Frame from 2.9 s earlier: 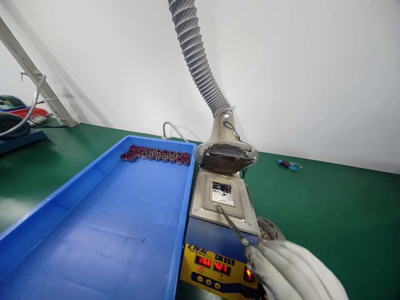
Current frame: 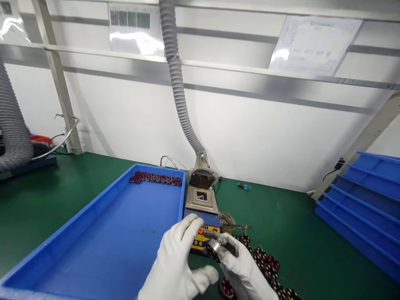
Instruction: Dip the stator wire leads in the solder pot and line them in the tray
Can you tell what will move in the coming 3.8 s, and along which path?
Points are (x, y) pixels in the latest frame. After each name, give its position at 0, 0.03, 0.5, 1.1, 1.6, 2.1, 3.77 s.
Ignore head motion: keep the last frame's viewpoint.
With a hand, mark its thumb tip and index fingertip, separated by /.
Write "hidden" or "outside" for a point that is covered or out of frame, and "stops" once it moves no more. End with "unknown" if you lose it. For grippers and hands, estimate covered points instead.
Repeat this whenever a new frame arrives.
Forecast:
round stator with red windings: (213, 248) (215, 247) (219, 224) (217, 238) (213, 224) (206, 228) (211, 229)
left hand: (201, 265)/(201, 223) (201, 259)/(206, 222) (209, 228)/(211, 213) (228, 250)/(218, 232) (216, 226)/(215, 213) (222, 233)/(220, 218) (188, 226)/(194, 208)

